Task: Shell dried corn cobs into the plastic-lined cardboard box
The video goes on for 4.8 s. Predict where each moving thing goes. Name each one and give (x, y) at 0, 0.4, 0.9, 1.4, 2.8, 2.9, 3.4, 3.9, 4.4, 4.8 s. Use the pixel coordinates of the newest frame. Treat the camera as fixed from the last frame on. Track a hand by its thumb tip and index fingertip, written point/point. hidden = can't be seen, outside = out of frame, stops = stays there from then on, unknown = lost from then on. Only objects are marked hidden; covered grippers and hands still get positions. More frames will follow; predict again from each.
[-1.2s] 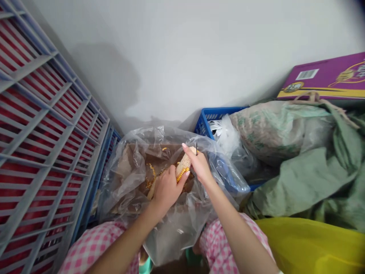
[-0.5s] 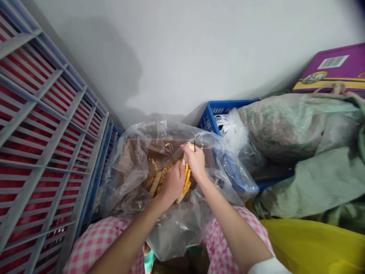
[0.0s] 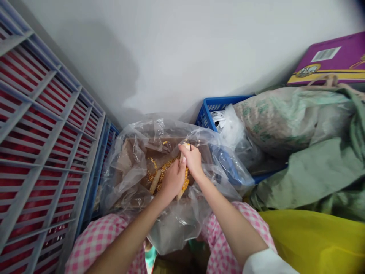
partly shelled corn cob: (184, 172) (183, 176) (184, 180) (191, 169) (182, 178) (183, 179) (183, 180) (183, 180) (187, 164) (182, 173)
thin dark metal pick: (190, 145) (186, 150) (188, 155) (201, 145) (185, 153) (186, 154) (187, 157) (188, 157) (196, 147) (188, 153)
left hand: (183, 160)/(186, 167) (176, 159)/(184, 168) (178, 163)/(183, 175) (178, 154)/(181, 156) (178, 161)/(183, 168) (177, 163)/(183, 170) (178, 165)/(183, 172) (178, 161)/(182, 175) (185, 160)/(185, 162) (178, 162)/(181, 170)
right hand: (180, 145)/(181, 151) (178, 150)/(180, 156) (180, 156)/(180, 160) (192, 145)/(190, 147) (181, 154)/(182, 158) (181, 155)/(182, 160) (182, 158)/(182, 161) (182, 157)/(182, 161) (188, 146)/(187, 151) (184, 153)/(184, 157)

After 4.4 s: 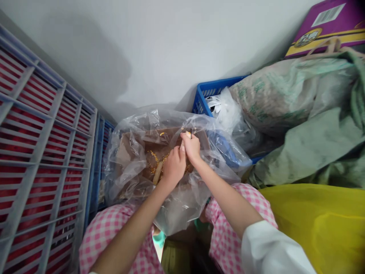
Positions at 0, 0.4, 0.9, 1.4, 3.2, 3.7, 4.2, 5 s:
partly shelled corn cob: (183, 152) (179, 161) (177, 165) (181, 163) (168, 150) (167, 153) (170, 158) (176, 140)
thin dark metal pick: (191, 134) (184, 142) (185, 143) (184, 142) (180, 148) (175, 167) (182, 165) hidden
left hand: (180, 148)/(181, 150) (174, 151)/(179, 159) (171, 149)/(180, 157) (177, 154)/(179, 162) (148, 152)/(156, 151) (145, 142)/(161, 141) unknown
right hand: (183, 134)/(182, 139) (180, 142)/(180, 146) (179, 144)/(179, 147) (180, 143)/(182, 146) (173, 141)/(175, 142) (172, 170)/(174, 160) (171, 169)/(174, 171) (192, 136)/(191, 141)

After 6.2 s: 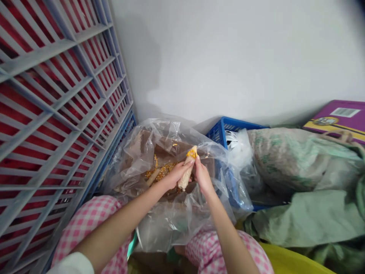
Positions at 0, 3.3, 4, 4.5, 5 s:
partly shelled corn cob: (188, 168) (173, 181) (177, 169) (179, 162) (181, 161)
thin dark metal pick: hidden (180, 178) (185, 166) (186, 160) (189, 160)
left hand: (194, 161)/(195, 165) (177, 175)/(178, 182) (177, 160)/(181, 171) (180, 155)/(185, 165) (180, 153)/(187, 163)
right hand: (198, 158)/(193, 164) (178, 178)/(178, 182) (184, 165)/(182, 167) (187, 162)/(184, 163) (191, 162)/(189, 165)

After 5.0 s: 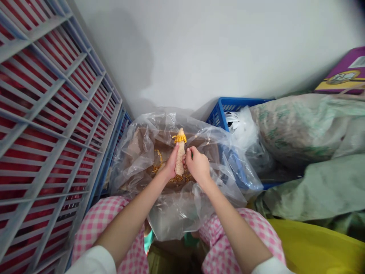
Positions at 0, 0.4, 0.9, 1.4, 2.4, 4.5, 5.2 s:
partly shelled corn cob: (180, 152) (181, 152) (180, 159) (182, 159) (186, 159) (187, 149) (186, 152)
thin dark metal pick: (188, 150) (186, 147) (184, 153) (186, 159) hidden hidden hidden
right hand: (189, 151)/(189, 154) (188, 152)/(189, 155) (184, 155)/(185, 158) (187, 156)/(184, 162) (198, 141)/(190, 147) unknown

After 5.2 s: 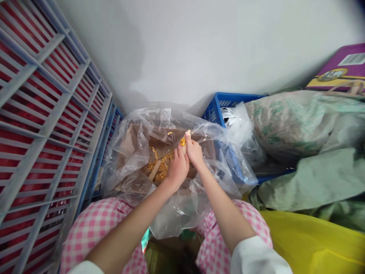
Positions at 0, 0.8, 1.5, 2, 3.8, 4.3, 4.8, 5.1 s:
partly shelled corn cob: (182, 150) (188, 156) (183, 162) (184, 162) (186, 164) stops
left hand: (186, 154)/(182, 145) (186, 144)/(196, 150) (182, 145)/(189, 156) (191, 149)/(191, 150) unknown

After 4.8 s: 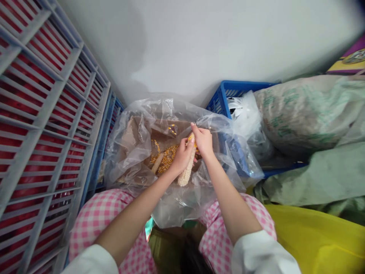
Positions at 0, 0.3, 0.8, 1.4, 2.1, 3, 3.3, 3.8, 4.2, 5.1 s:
partly shelled corn cob: (188, 159) (190, 159) (190, 155) (191, 153) (191, 151) (191, 155) (189, 151) (193, 155) (193, 155) (197, 155)
thin dark metal pick: (198, 128) hidden hidden hidden (203, 123) (205, 122) (209, 122) (200, 124) hidden hidden
left hand: (194, 140)/(193, 140) (188, 139)/(193, 140) (187, 139)/(193, 145) (198, 140)/(198, 145) (192, 140)/(195, 147) (188, 140)/(195, 149) (185, 138)/(187, 136) (193, 142)/(196, 149) (195, 139)/(202, 146) (199, 143)/(205, 147)
right hand: (192, 124)/(194, 138) (193, 123)/(193, 136) (197, 120)/(193, 134) (200, 120)/(194, 132) (200, 122)/(193, 134) (199, 123)/(193, 133) (205, 123)/(197, 130) (195, 123)/(192, 134) (200, 124)/(197, 134) (202, 122)/(200, 133)

